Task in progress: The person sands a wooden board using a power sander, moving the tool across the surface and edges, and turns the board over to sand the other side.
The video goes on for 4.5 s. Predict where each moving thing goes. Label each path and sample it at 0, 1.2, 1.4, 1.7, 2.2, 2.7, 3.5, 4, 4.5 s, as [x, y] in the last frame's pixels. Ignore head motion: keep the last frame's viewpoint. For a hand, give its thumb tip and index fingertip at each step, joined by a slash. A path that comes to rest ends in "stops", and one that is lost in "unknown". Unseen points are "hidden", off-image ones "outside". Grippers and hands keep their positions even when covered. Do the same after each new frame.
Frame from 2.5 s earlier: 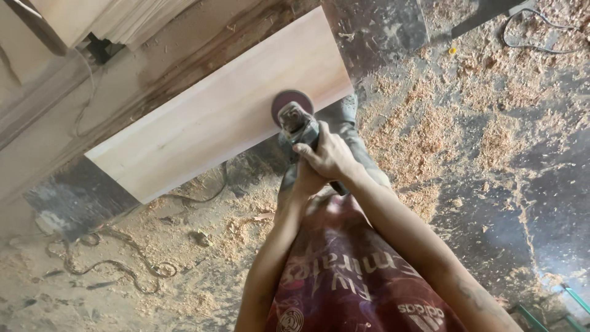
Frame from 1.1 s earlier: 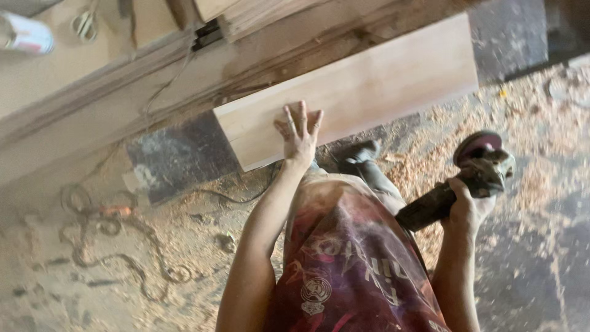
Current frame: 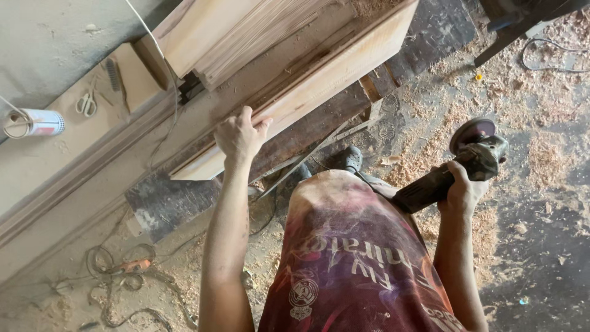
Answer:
pale wooden board: [300, 95] [273, 100] [287, 94] [333, 78] [326, 81] [308, 92] [319, 90] [335, 86] [335, 94]
dark power sander with red disc: [459, 169] [456, 149] [464, 142] [449, 126] [298, 155] [284, 158] [360, 112] [424, 84] [484, 55]
left hand: [268, 121]/[249, 124] [189, 166]/[157, 165] [205, 164]/[173, 165] [251, 143]/[232, 143] [278, 130]/[266, 133] [275, 127]/[266, 133] [266, 141]/[254, 143] [265, 149]/[252, 150] [252, 155]/[241, 157]
right hand: [452, 163]/[470, 157] [443, 146]/[468, 130] [452, 144]/[473, 126] [435, 139]/[475, 103] [307, 174]/[287, 120] [291, 175]/[270, 122] [359, 133]/[362, 69] [414, 106]/[433, 37] [471, 77]/[507, 2]

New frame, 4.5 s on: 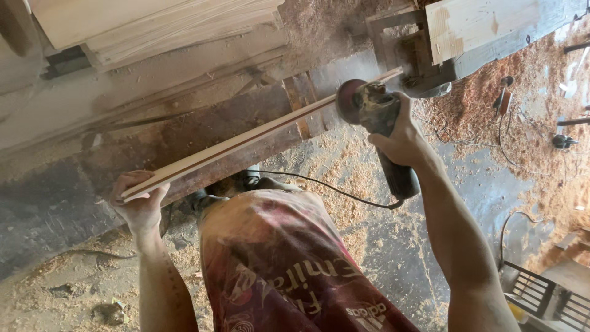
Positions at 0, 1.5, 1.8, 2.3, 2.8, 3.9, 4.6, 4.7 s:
pale wooden board: [267, 129] [290, 110] [289, 91] [277, 106] [279, 106] [294, 85] [266, 78] [264, 77]
dark power sander with red disc: [383, 124] [432, 153] [414, 159] [402, 170] [397, 173] [383, 144] [176, 158] [175, 158]
left hand: [163, 179]/[149, 180] [215, 145]/[204, 130] [250, 99]/[224, 106] [243, 133]/[226, 99] [243, 154]/[250, 124] [160, 156]/[148, 142] [183, 127]/[176, 130] [180, 129]/[172, 126]
right hand: [374, 138]/[398, 92] [426, 153]/[460, 138] [410, 161]/[438, 147] [397, 169]/[425, 159] [394, 173]/[422, 164] [374, 154]/[412, 123] [190, 182]/[163, 114] [189, 184]/[162, 116]

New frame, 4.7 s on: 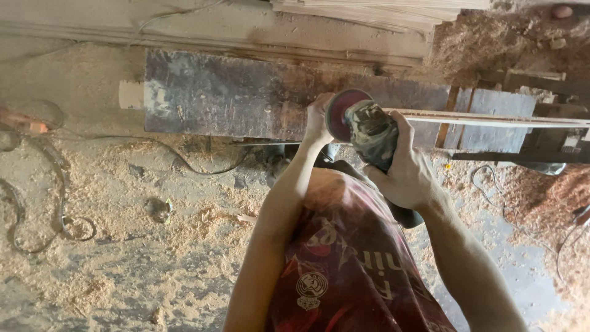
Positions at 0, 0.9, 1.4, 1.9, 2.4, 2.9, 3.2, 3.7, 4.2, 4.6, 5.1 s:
pale wooden board: [456, 118] [441, 125] [442, 137] [446, 143] [439, 144] [447, 144] [451, 130] [444, 133] [435, 109] [391, 84] [340, 93]
dark power sander with red disc: [378, 145] [455, 167] [518, 191] [567, 204] outside [565, 222] [529, 218] [481, 223] [482, 234] [482, 220] [486, 193]
left hand: [347, 111]/[345, 106] [342, 122]/[334, 113] [351, 127]/[340, 119] [357, 130]/[351, 124] [353, 139]/[347, 132] [369, 139]/[361, 124] [396, 128]/[397, 102] [405, 146]/[442, 133] [395, 133]/[430, 119] [343, 104]/[381, 96] [303, 138]/[322, 107]
right hand: [370, 168]/[398, 111] [443, 181]/[486, 141] [503, 197]/[555, 170] [552, 205]/outside [581, 207]/outside [568, 213]/outside [533, 213]/[553, 221] [488, 217]/[497, 232] [485, 228]/[504, 244] [485, 214]/[505, 226] [524, 201]/[494, 179]

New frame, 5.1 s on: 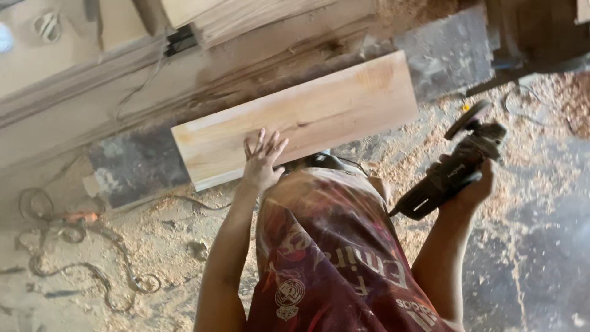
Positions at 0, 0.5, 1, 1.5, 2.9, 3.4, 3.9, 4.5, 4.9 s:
pale wooden board: [300, 120] [316, 123] [317, 115] [314, 112] [285, 120] stops
dark power sander with red disc: [458, 164] [452, 165] [461, 170] [439, 141] [311, 163] [382, 150] [392, 147] [269, 169] [215, 184]
left hand: [281, 171]/[285, 142] [279, 175]/[244, 137] [295, 163]/[281, 121] [307, 161]/[287, 124] [338, 201]/[312, 164] [401, 193]/[375, 153] [400, 190]/[379, 155] [293, 206]/[265, 170] [246, 217]/[216, 186]
right hand: [492, 163]/[465, 145] [504, 167]/[454, 144] [511, 171]/[459, 151] [476, 132]/[436, 120] [299, 167]/[312, 155] [372, 152]/[378, 140] [386, 146]/[387, 141] [258, 175]/[264, 162] [203, 194]/[220, 176]

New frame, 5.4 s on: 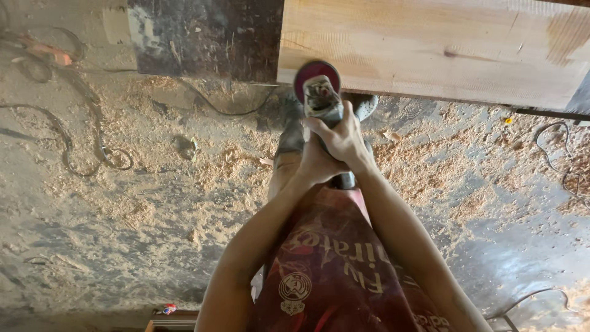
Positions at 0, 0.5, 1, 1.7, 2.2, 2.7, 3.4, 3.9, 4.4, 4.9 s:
dark power sander with red disc: [324, 113] [394, 122] [316, 108] [448, 142] [501, 144] [535, 148] [438, 104] [476, 124] [551, 148] [517, 137]
left hand: [356, 165]/[330, 120] [387, 177]/[371, 127] [348, 158]/[323, 118] [442, 194]/[428, 143] [489, 196]/[478, 146] [511, 194]/[503, 149] [452, 153]/[442, 113] [484, 180]/[475, 131] [530, 197]/[525, 147] [535, 183]/[515, 149]
right hand: [310, 121]/[332, 105] [387, 126]/[390, 112] [304, 119]/[325, 99] [448, 142]/[447, 133] [507, 144]/[505, 136] [542, 145]/[534, 139] [438, 109]/[443, 100] [473, 128]/[481, 121] [560, 146]/[551, 139] [514, 141]/[521, 135]

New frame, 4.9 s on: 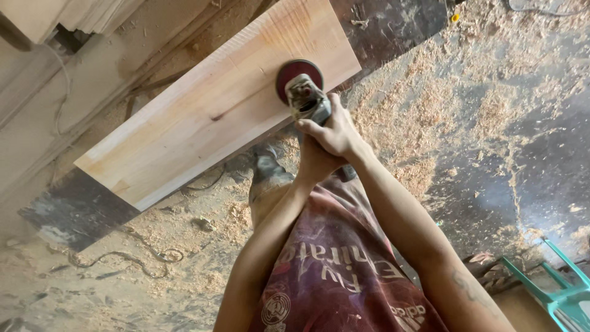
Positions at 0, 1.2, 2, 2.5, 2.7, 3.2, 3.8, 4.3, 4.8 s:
dark power sander with red disc: [312, 111] [200, 160] [200, 171] [282, 122] [315, 105] [319, 93] [182, 179] [140, 202] [196, 169]
left hand: [354, 143]/[334, 112] [242, 195]/[206, 163] [247, 203]/[214, 169] [315, 170]/[283, 125] [344, 156]/[311, 106] [336, 151]/[312, 99] [223, 218]/[185, 180] [180, 223]/[153, 199] [237, 208]/[204, 170]
right hand: [304, 123]/[323, 99] [188, 174]/[205, 149] [190, 186]/[211, 157] [268, 132]/[289, 112] [300, 111]/[316, 96] [307, 93]/[308, 82] [173, 192]/[184, 166] [134, 218]/[151, 186] [182, 183]/[205, 157]

